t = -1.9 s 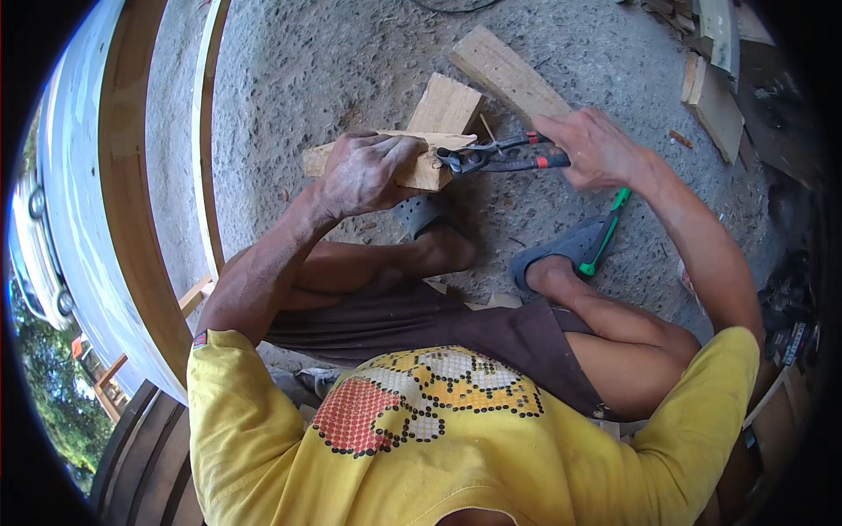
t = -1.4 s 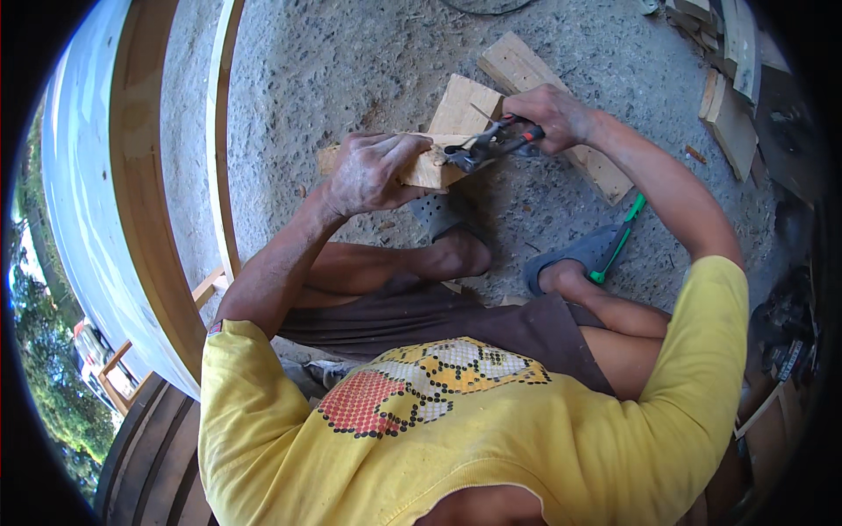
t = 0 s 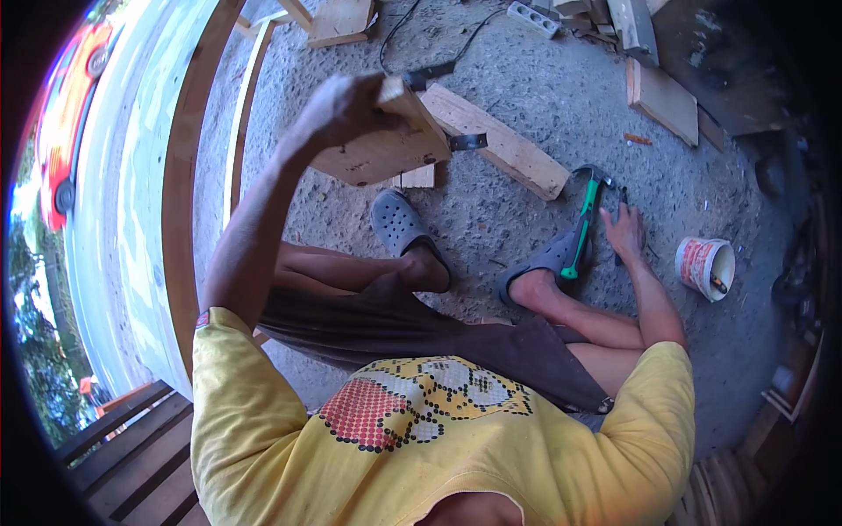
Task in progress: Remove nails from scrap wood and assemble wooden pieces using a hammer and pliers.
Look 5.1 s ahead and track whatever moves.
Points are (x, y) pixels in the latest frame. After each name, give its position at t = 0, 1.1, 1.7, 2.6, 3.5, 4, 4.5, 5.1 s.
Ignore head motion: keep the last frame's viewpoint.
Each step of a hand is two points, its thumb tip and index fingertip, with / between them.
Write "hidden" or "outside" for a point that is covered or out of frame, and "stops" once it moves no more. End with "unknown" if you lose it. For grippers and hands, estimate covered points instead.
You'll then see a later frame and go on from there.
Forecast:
scrap wooden board with nails: (384, 138) (462, 98) (464, 108) (519, 94) (433, 83) (445, 109) (444, 107) (443, 96)
green-handled claw hammer: (584, 221) (606, 160) (596, 171) (657, 131) (592, 77) (589, 93) (593, 85) (603, 71)
bent metal bracket: (432, 74) (536, 45) (534, 44) (496, 122) (532, 71) (538, 99) (539, 95) (535, 84)
left hand: (399, 124)/(379, 97) (476, 87)/(483, 42) (470, 90)/(484, 56) (463, 140)/(495, 84) (490, 100)/(477, 65) (502, 122)/(489, 99) (493, 110)/(480, 89) (498, 108)/(479, 86)
right hand: (600, 213)/(621, 204) (613, 212)/(622, 199) (615, 224)/(623, 197) (701, 162)/(719, 141) (633, 92)/(637, 68) (631, 88)/(631, 90) (624, 75)/(626, 76) (635, 58)/(636, 62)

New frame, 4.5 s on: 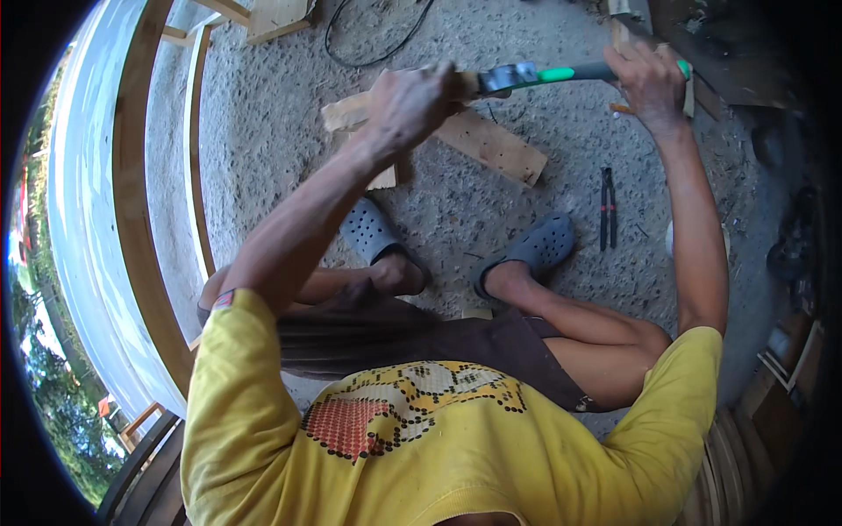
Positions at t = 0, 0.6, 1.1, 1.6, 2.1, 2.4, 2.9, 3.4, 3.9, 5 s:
scrap wooden board with nails: (392, 105) (388, 95) (409, 117) (424, 111) (421, 131) (414, 142) (423, 120) (424, 115) (413, 127) (402, 121)
green-handled claw hammer: (572, 74) (579, 57) (592, 98) (595, 46) (581, 58) (568, 56) (580, 50) (582, 56) (568, 57) (541, 62)
bent metal bracket: (507, 78) (500, 67) (525, 102) (520, 62) (514, 85) (503, 94) (519, 78) (520, 76) (491, 84) (487, 77)
left hand: (451, 101)/(434, 78) (455, 101)/(430, 76) (485, 120)/(470, 90) (482, 110)/(449, 86) (478, 120)/(450, 110) (474, 117)/(444, 113) (478, 96)/(461, 93) (481, 97)/(463, 89) (477, 108)/(455, 100) (458, 118)/(431, 109)
right hand: (613, 54)/(617, 57) (629, 37)/(630, 42) (642, 80)/(643, 85) (632, 31)/(648, 32) (616, 37)/(613, 27) (610, 27)/(612, 30) (623, 24)/(623, 26) (619, 30)/(619, 32) (613, 45)/(609, 44) (578, 37)/(577, 38)

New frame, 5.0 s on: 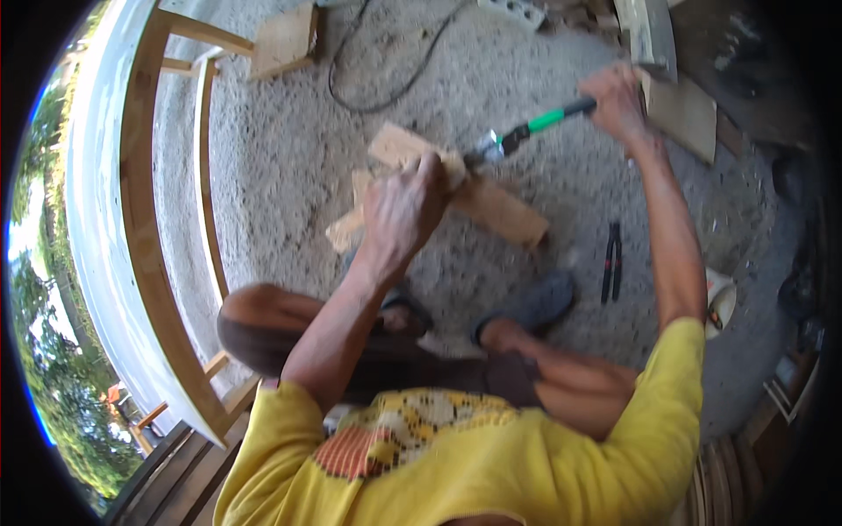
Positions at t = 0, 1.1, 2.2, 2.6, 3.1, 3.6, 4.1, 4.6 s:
scrap wooden board with nails: (395, 200) (384, 203) (379, 220) (386, 219) (426, 233) (440, 242) (414, 208) (446, 259)
green-handled claw hammer: (550, 118) (568, 207) (591, 207) (582, 215) stops
bent metal bracket: (485, 149) hidden hidden hidden (659, 301) (549, 462) hidden hidden
left hand: (452, 195)/(425, 187) (431, 186)/(395, 180) (428, 196)/(393, 185) (427, 201)/(393, 189) (463, 255)/(465, 213) (472, 237)/(475, 197) (427, 173)/(426, 163) (477, 237)/(448, 205)
right hand: (592, 89)/(591, 91) (582, 256)/(595, 258) (591, 222)/(601, 229) (503, 159)/(513, 153) (671, 315)/(674, 314) (547, 470)/(544, 472) (603, 493)/(606, 492) (593, 275)/(603, 263)

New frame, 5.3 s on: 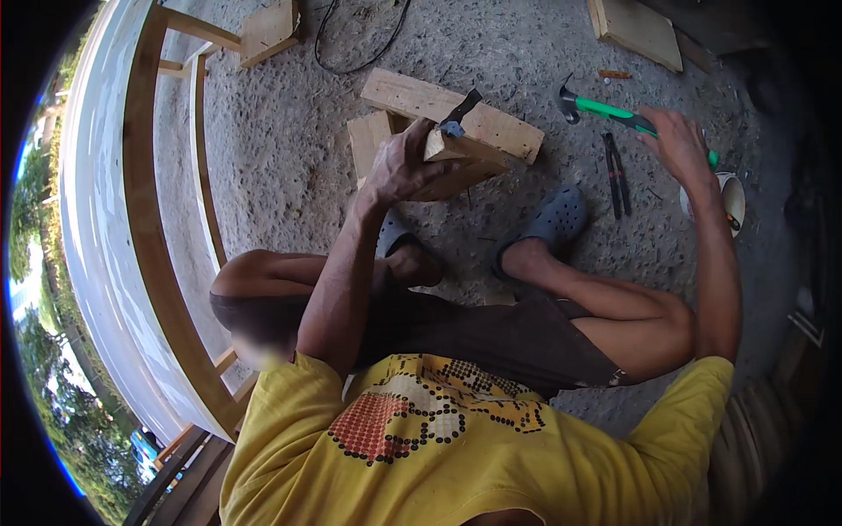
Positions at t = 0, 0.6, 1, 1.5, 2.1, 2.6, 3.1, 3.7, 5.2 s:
scrap wooden board with nails: (445, 167) (441, 199) (453, 203) (467, 202) (462, 191) (458, 168) (454, 177) (465, 198) (456, 189)
black and red pincer pliers: (616, 174) (616, 174) (616, 174) (616, 174) (616, 174) (615, 174) (611, 202) (581, 207) (569, 218)
green-handled claw hammer: (625, 118) (562, 158) (562, 169) (589, 171) (660, 241) (630, 262) stops
left hand: (459, 168)/(440, 119) (496, 206)/(477, 183) (496, 207)/(490, 191) (514, 202)/(509, 193) (488, 180)/(456, 172) (468, 163)/(446, 142) (501, 180)/(471, 162) (514, 213)/(504, 188) (509, 216)/(502, 182)
right hand: (646, 133)/(644, 109) (609, 159)/(601, 147) (611, 176)/(602, 160) (632, 182)/(620, 170) (682, 258)/(686, 257) (606, 190)/(618, 178) (627, 220)/(613, 212) (626, 229)/(616, 216) (614, 246)/(595, 224)

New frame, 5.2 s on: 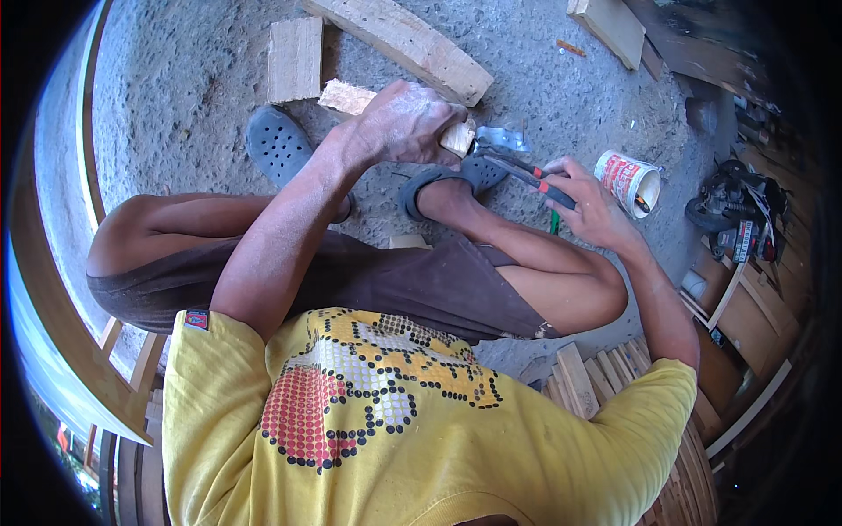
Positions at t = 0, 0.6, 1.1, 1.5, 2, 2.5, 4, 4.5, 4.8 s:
scrap wooden board with nails: (397, 117) (392, 102) (394, 103) (399, 103) (396, 109) (381, 107) (376, 110) (378, 118) (370, 131)
black and red pincer pliers: (524, 172) (540, 135) (533, 117) (545, 119) (537, 141) (503, 133) (512, 120) (512, 131) (502, 154)
left hand: (455, 157)/(452, 119) (460, 119)/(430, 84) (466, 125)/(434, 92) (468, 138)/(442, 97) (461, 142)/(443, 103) (445, 133)/(415, 92) (430, 137)/(424, 91) (429, 151)/(427, 106) (422, 168)/(421, 122)
right hand: (556, 207)/(541, 182) (565, 187)/(551, 133) (576, 159)/(554, 116) (589, 154)/(577, 129) (565, 182)/(557, 164) (516, 182)/(500, 168) (568, 155)/(534, 123) (573, 159)/(551, 140) (559, 175)/(540, 142)

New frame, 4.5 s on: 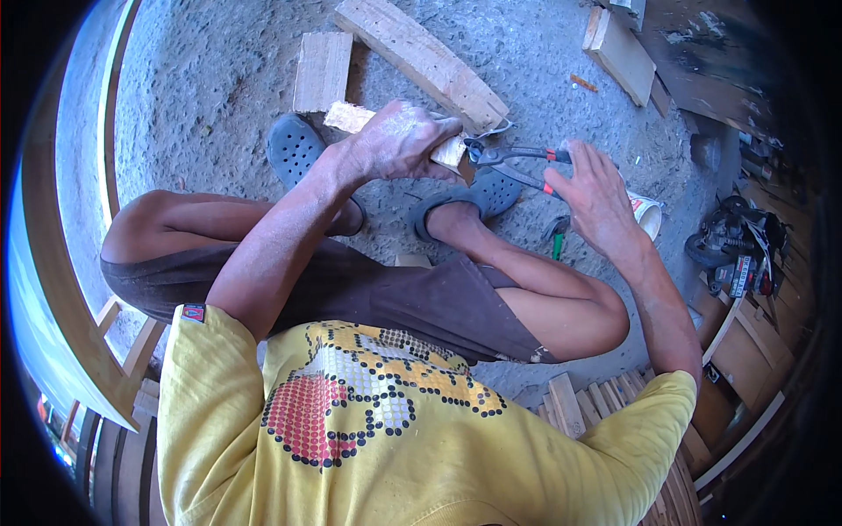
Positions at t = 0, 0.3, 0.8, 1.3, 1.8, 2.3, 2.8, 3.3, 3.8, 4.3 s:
scrap wooden board with nails: (400, 139) (391, 151) (364, 160) (358, 143) (376, 159) (379, 151) (373, 150) (385, 160) (396, 145) (402, 160)
black and red pincer pliers: (526, 164) (517, 184) (473, 166) (475, 124) (498, 165) (500, 148) (506, 163) (498, 165) (532, 184) (527, 190)
left hand: (445, 176)/(446, 132) (437, 191)/(440, 147) (396, 195)/(396, 148) (406, 163)/(382, 126) (418, 190)/(408, 148) (433, 179)/(412, 142) (427, 178)/(406, 139) (427, 201)/(422, 150) (452, 163)/(426, 128) (458, 185)/(442, 152)
right hand: (579, 193)/(559, 174) (565, 207)/(550, 175) (530, 163)/(512, 136) (540, 129)/(499, 82) (550, 167)/(523, 137) (538, 151)/(504, 117) (549, 180)/(528, 140) (524, 162)/(504, 135) (568, 210)/(536, 166) (563, 218)/(532, 178)

